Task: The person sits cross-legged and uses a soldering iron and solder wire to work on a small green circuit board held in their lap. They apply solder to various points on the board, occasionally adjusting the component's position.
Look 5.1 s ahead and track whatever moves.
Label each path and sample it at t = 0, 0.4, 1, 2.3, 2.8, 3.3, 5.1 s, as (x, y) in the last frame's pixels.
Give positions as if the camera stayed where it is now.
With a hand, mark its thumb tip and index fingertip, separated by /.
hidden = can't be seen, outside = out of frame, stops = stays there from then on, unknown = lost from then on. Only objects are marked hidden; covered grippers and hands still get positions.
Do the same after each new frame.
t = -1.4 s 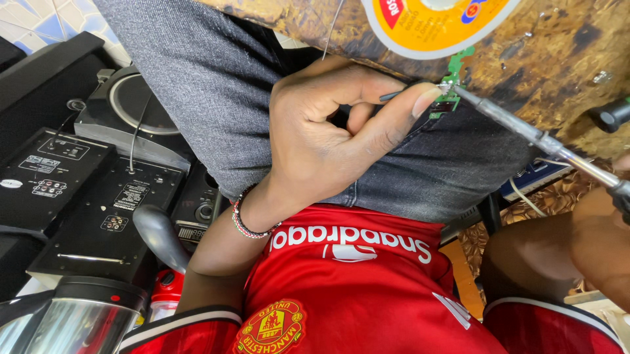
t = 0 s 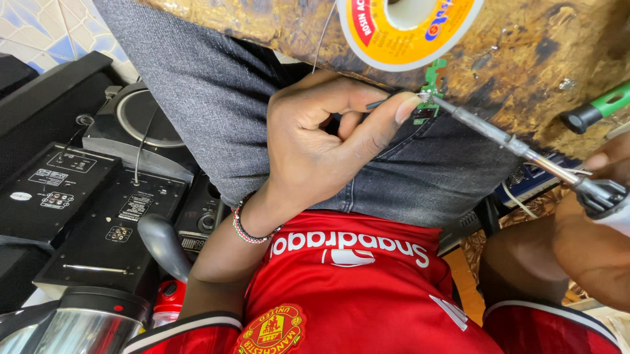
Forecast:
soldering iron: hidden hidden outside outside (567, 153) (541, 167) (548, 165)
small green circuit board with black wire: (429, 96) (431, 96) (475, 180) (485, 213) (414, 91) stops
left hand: (411, 107)/(393, 122) (413, 105)/(396, 121) (444, 187)/(456, 184) (460, 228)/(469, 217) (391, 106)/(387, 105) (396, 103)/(380, 104) (396, 104)/(379, 103)

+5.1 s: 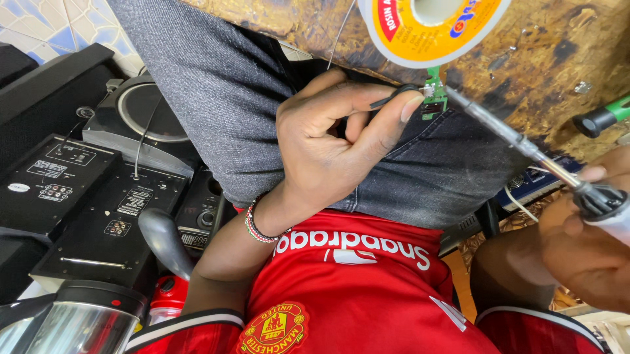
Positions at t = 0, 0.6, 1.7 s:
right hand: (611, 188)/(599, 241) outside/(582, 228) outside/(585, 199)

